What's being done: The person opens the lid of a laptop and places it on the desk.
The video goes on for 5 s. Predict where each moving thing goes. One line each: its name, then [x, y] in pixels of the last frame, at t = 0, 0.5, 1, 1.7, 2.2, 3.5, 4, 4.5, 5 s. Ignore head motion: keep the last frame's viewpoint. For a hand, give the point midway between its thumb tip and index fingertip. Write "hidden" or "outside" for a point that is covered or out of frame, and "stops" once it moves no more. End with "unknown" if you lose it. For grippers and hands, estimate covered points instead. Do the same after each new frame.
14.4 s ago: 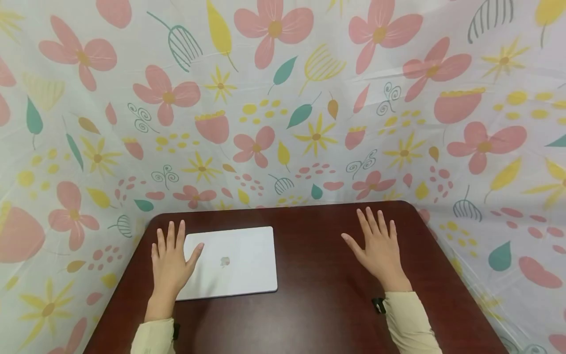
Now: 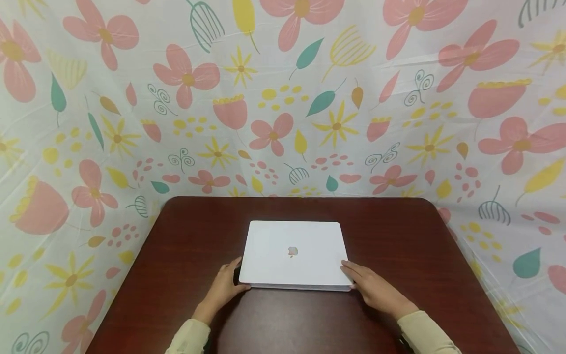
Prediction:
silver laptop: [293, 253] [293, 252] [293, 251] [294, 249] [296, 242] [295, 231] [295, 230] [296, 228] [296, 224]
right hand: [356, 276] [357, 270] [358, 260] [357, 232] [359, 207] [350, 174] stops

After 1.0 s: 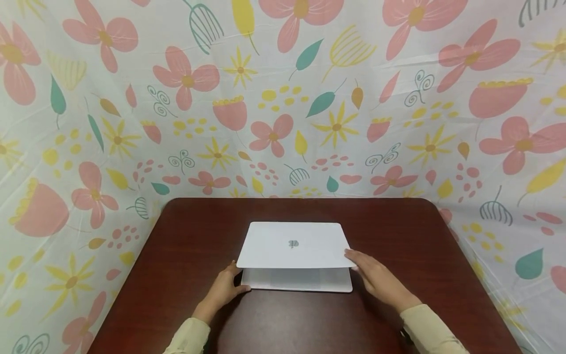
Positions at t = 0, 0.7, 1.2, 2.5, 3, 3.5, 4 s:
silver laptop: [294, 252] [295, 250] [296, 243] [295, 232] [296, 231] [296, 229] [296, 226]
right hand: [359, 261] [358, 233] [359, 208] [351, 175] stops

